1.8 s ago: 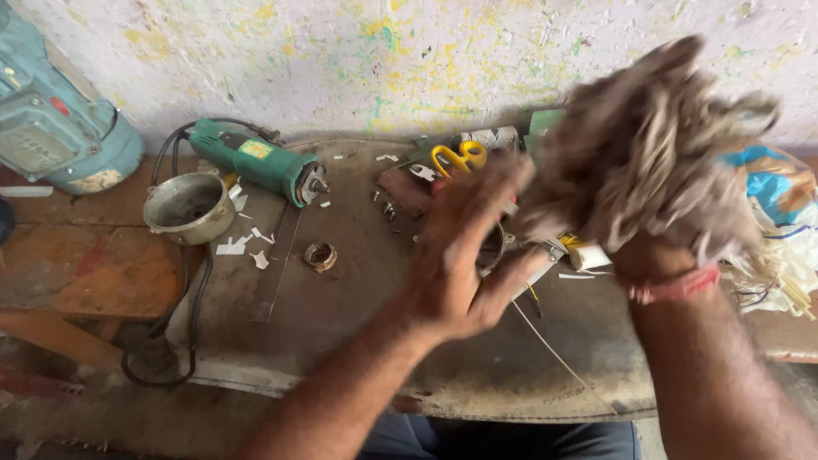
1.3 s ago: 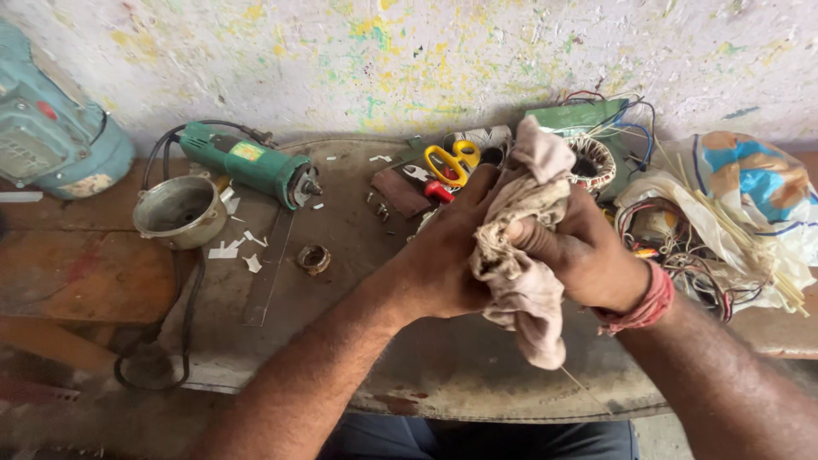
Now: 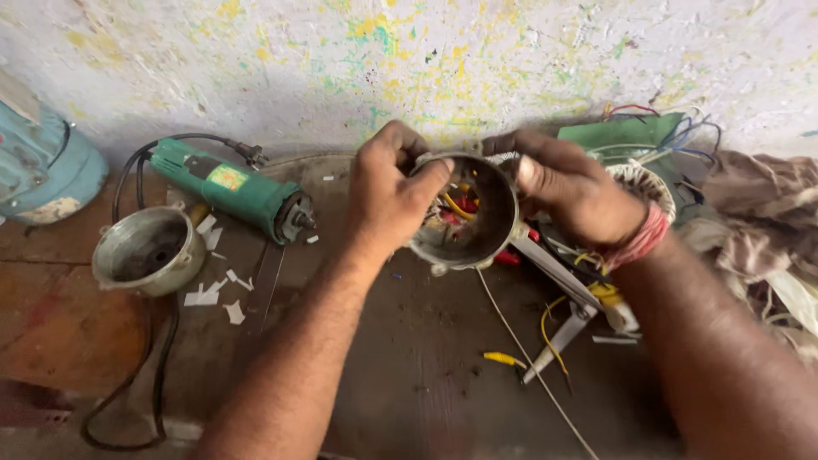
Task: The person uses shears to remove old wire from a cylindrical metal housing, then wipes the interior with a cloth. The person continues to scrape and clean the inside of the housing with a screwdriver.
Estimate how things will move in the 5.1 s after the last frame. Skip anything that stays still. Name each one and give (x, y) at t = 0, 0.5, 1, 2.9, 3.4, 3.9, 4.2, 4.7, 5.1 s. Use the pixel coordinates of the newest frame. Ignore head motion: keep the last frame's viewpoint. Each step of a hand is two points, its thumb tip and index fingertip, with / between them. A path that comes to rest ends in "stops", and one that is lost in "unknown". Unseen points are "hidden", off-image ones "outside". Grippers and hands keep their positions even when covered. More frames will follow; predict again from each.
dirty pinkish cloth rag: (760, 217) (760, 217) (760, 217) outside (420, 211) (424, 217) (414, 286) (386, 248) (425, 249)
round metal housing with center hole: (463, 211) (476, 205) (487, 231) (430, 214) (402, 220) (402, 220) (408, 201) (376, 240) (401, 207)
left hand: (446, 168)/(427, 164) (449, 184)/(466, 176) (465, 212)/(479, 213) (388, 175)/(450, 160) (397, 169)/(438, 163) (397, 176)/(448, 161) (359, 169)/(425, 136) (371, 185)/(424, 141) (385, 174)/(435, 157)
right hand: (505, 168)/(494, 140) (506, 179)/(491, 151) (506, 185)/(493, 169) (785, 206)/outside (448, 165)/(465, 157) (455, 206)/(442, 157) (434, 318)/(419, 266) (400, 238)/(392, 185) (443, 166)/(447, 153)

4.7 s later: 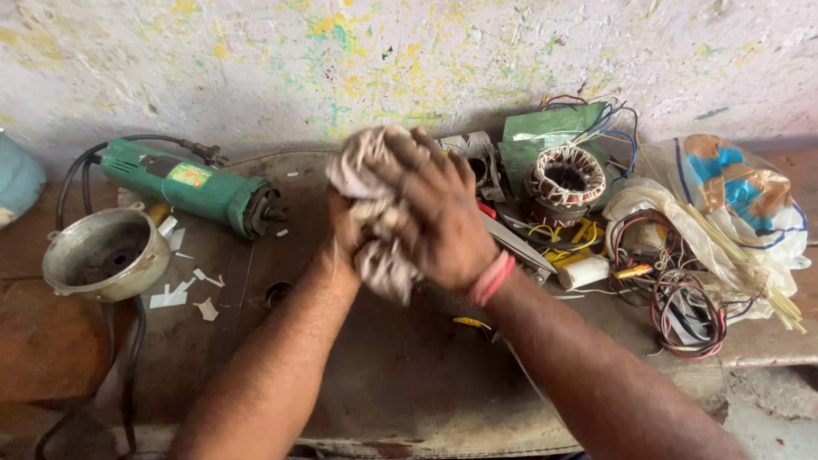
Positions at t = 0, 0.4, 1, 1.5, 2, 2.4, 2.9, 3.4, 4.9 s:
dirty pinkish cloth rag: (377, 211) (405, 220) (388, 293) (443, 205) (405, 221) (414, 260) (420, 237) (417, 240) (403, 264)
round metal housing with center hole: (364, 211) (382, 184) (380, 179) (387, 191) (376, 189) (381, 218) (396, 194) (390, 197) (386, 186)
left hand: (358, 162)/(401, 125) (367, 155)/(409, 140) (346, 163)/(384, 118) (352, 160)/(410, 124) (369, 158)/(416, 143) (376, 163)/(416, 158) (380, 161)/(420, 158) (387, 163)/(427, 165) (356, 155)/(412, 131)
right hand: (390, 198)/(384, 150) (418, 144)/(420, 134) (401, 231)/(414, 238) (442, 181)/(454, 134) (407, 146)/(419, 144) (401, 216)/(403, 163) (424, 175)/(425, 146) (419, 172)/(434, 161) (412, 203)/(405, 183)

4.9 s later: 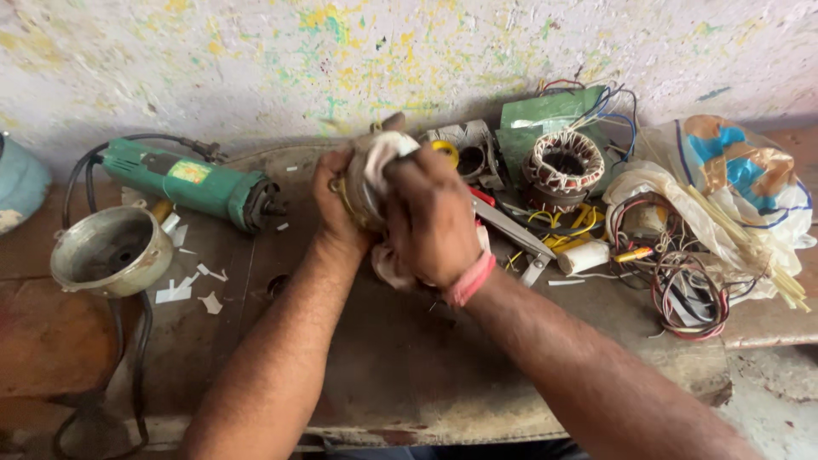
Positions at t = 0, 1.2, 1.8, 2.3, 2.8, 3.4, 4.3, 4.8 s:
dirty pinkish cloth rag: (391, 256) (408, 260) (409, 261) (412, 265) (393, 255) (395, 261) (412, 272) (435, 266)
round metal housing with center hole: (373, 179) (382, 189) (377, 188) (376, 185) (386, 176) (390, 178) (387, 186) (384, 192)
left hand: (342, 148)/(397, 123) (358, 156)/(403, 130) (354, 153)/(403, 127) (352, 151)/(401, 126) (349, 152)/(405, 124) (355, 152)/(412, 130) (352, 154)/(416, 128) (352, 147)/(402, 139)
right hand: (398, 194)/(390, 174) (412, 152)/(420, 151) (406, 152)/(413, 153) (411, 150)/(421, 151) (408, 202)/(407, 192) (410, 213)/(403, 197) (406, 211)/(405, 203) (418, 156)/(421, 147)

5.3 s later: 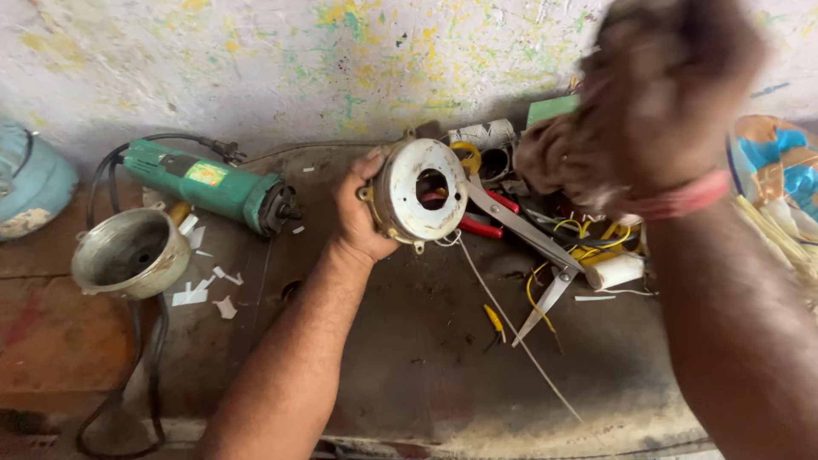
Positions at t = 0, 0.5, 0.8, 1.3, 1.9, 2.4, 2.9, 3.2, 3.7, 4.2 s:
dirty pinkish cloth rag: (588, 134) (577, 146) (577, 146) (577, 146) (577, 146) (577, 146) (521, 194) (536, 229) stops
round metal housing with center hole: (419, 190) (397, 175) (422, 183) (441, 160) (434, 167) (449, 146) (423, 166) (424, 170) (416, 177) (417, 185)
left hand: (372, 150)/(421, 141) (352, 145)/(389, 118) (376, 149)/(418, 115) (402, 155)/(420, 133) (398, 170)/(408, 131) (414, 165)/(403, 116) (396, 164)/(380, 120) (402, 160)/(392, 142) (259, 293)/(220, 279) (231, 321)/(218, 308)
right hand: (638, 50)/(631, 57) (471, 171)/(470, 139) (446, 247)/(442, 115) (440, 223)/(452, 104) (466, 180)/(465, 121) (483, 135)/(495, 100) (533, 168)/(539, 158) (470, 196)/(466, 153) (440, 243)/(424, 189) (450, 205)/(444, 161)

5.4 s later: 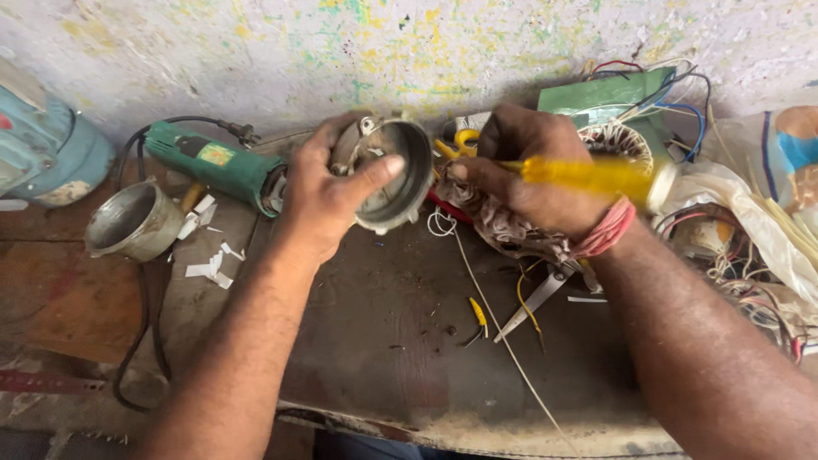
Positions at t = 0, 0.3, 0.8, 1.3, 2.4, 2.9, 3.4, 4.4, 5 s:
round metal housing with center hole: (383, 172) (428, 218) (431, 221) (433, 215) stops
yellow-handled screwdriver: (550, 172) (585, 126) (494, 173) (496, 211) (486, 267) (492, 274) (495, 278) (515, 264) (519, 252)
left hand: (398, 165)/(387, 124) (427, 181)/(433, 183) (417, 163)/(438, 170) (420, 161)/(440, 164) (418, 155)/(440, 169) (430, 168)/(441, 176) (430, 186)/(439, 186) (426, 190)/(442, 183) (426, 192)/(444, 179)
right hand: (467, 163)/(495, 161) (486, 144)/(489, 153) (457, 223)/(477, 211) (489, 233)/(487, 208) (523, 297)/(514, 274) (521, 305)/(504, 267) (524, 294)/(514, 272) (535, 282)/(528, 255) (543, 275)/(529, 248)

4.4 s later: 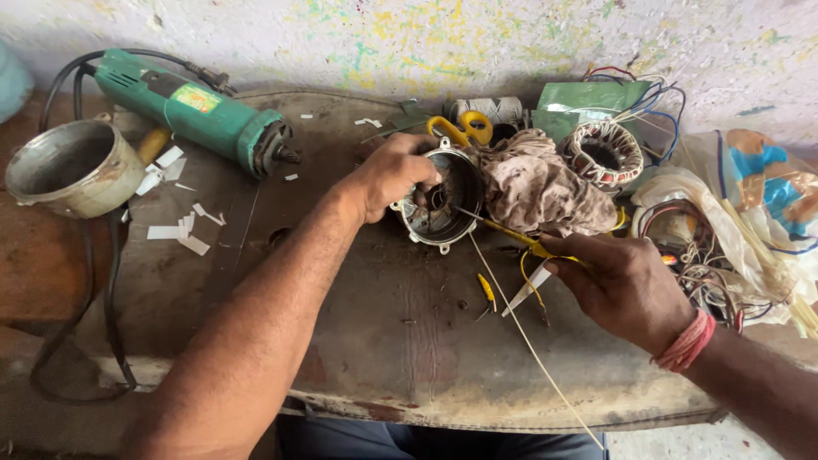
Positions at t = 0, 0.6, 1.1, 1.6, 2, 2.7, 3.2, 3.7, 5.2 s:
yellow-handled screwdriver: (539, 248) (541, 236) (542, 233) (540, 231) (541, 230) (542, 234) (546, 232) (536, 229) (531, 240)
right hand: (553, 266)/(546, 240) (558, 260)/(546, 234) (557, 255)/(547, 230) (560, 245)/(547, 228) (562, 253)/(546, 225) (553, 254)/(544, 233) (556, 252)/(547, 234) (557, 252)/(546, 229) (551, 266)/(543, 242)

